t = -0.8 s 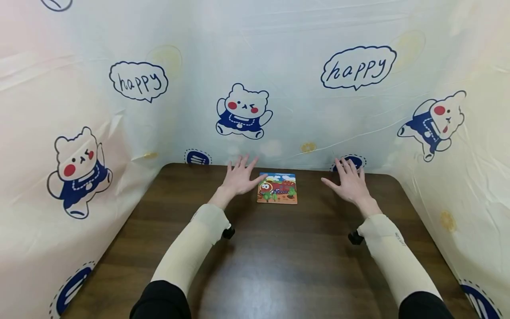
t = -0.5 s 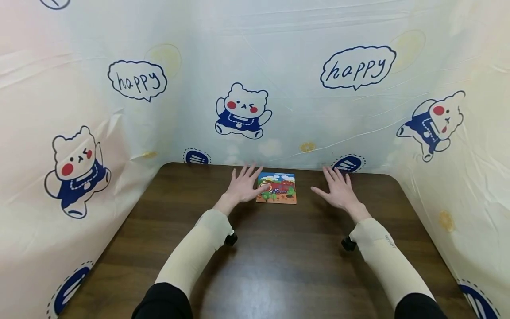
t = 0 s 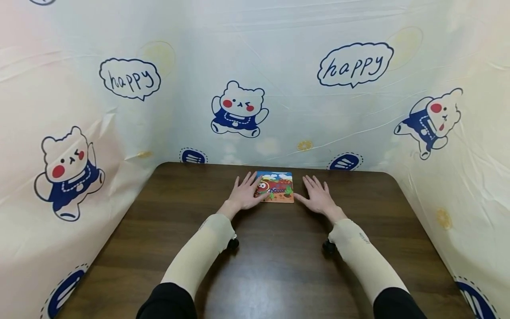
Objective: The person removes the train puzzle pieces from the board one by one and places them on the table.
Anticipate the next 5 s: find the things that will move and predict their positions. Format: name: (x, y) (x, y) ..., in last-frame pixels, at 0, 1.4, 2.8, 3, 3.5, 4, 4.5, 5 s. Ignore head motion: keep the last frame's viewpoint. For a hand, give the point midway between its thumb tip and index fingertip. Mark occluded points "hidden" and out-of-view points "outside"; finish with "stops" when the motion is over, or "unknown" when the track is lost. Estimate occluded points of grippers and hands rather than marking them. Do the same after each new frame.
colorful train puzzle board: (274, 187) (269, 193) (264, 199) stops
white and red puzzle piece: (286, 179) (281, 184) (276, 191) stops
blue and white puzzle piece: (275, 178) (270, 183) (265, 190) stops
blue, green and yellow puzzle piece: (264, 178) (258, 183) (254, 189) stops
left hand: (257, 185) (250, 195) (244, 202) stops
right hand: (293, 186) (277, 198) (273, 200) (271, 197) (266, 193) stops

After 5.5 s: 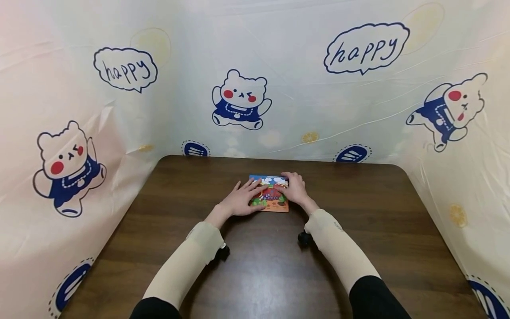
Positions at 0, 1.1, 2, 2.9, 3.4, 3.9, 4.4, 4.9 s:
white and red puzzle piece: (282, 183) (282, 183) (282, 183) (282, 183) (282, 183) (279, 181) (284, 180) (305, 181)
right hand: (271, 181) (275, 182) (275, 180) (275, 180) (274, 180) (271, 181) (281, 179) (302, 181)

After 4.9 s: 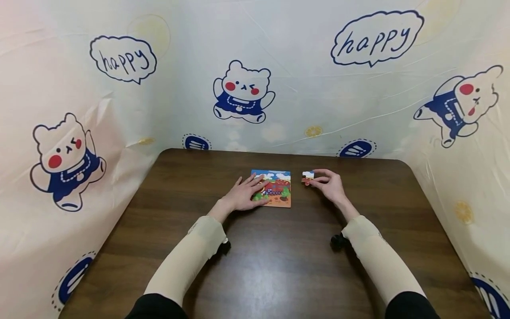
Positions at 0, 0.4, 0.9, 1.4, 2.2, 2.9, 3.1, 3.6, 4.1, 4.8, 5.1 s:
white and red puzzle piece: (308, 177) (320, 180) (339, 183) (348, 186) (343, 187) stops
right hand: (305, 176) (318, 178) (338, 181) (346, 182) (341, 186) (335, 180) (324, 178) (287, 175) (273, 176) (269, 178) (267, 178)

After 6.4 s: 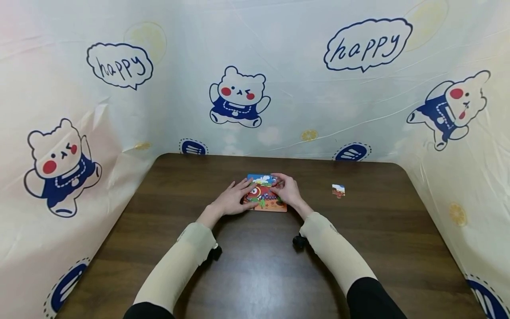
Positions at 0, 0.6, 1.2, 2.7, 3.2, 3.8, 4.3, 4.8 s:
blue and white puzzle piece: (268, 182) (268, 181) (268, 181) (268, 181) (269, 180) (288, 181) (305, 186) (315, 187)
right hand: (263, 181) (263, 181) (265, 180) (266, 178) (271, 176) (290, 178) (306, 183) (317, 185)

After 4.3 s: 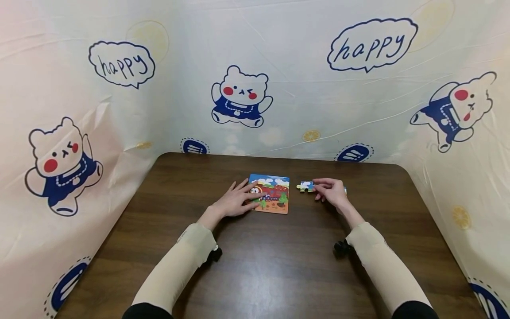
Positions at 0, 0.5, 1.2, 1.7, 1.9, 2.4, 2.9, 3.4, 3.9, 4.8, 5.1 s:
colorful train puzzle board: (269, 194) (269, 194) (269, 194) (262, 195) (260, 195) stops
blue and white puzzle piece: (307, 187) (317, 188) stops
blue, green and yellow puzzle piece: (259, 182) (259, 182) (259, 182) (253, 183) (250, 184) stops
right hand: (307, 183) (318, 186) (317, 189) (314, 190) (314, 191) (313, 192) (309, 187) (275, 181) (252, 182) (246, 183) (247, 183)

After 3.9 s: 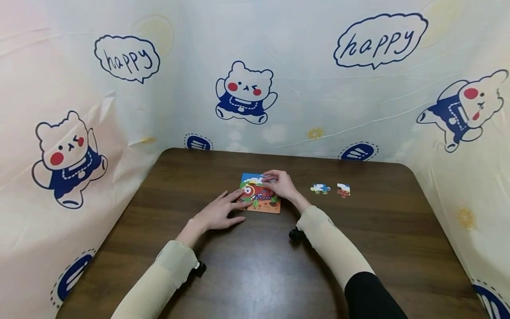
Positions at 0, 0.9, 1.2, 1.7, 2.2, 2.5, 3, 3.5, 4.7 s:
blue, green and yellow puzzle piece: (251, 181) (251, 181) (252, 182) (251, 180) (251, 179) (251, 179) (251, 181) (252, 182) (272, 183)
right hand: (255, 179) (250, 180) (250, 180) (250, 181) (248, 179) (248, 178) (248, 180) (245, 182) (268, 182)

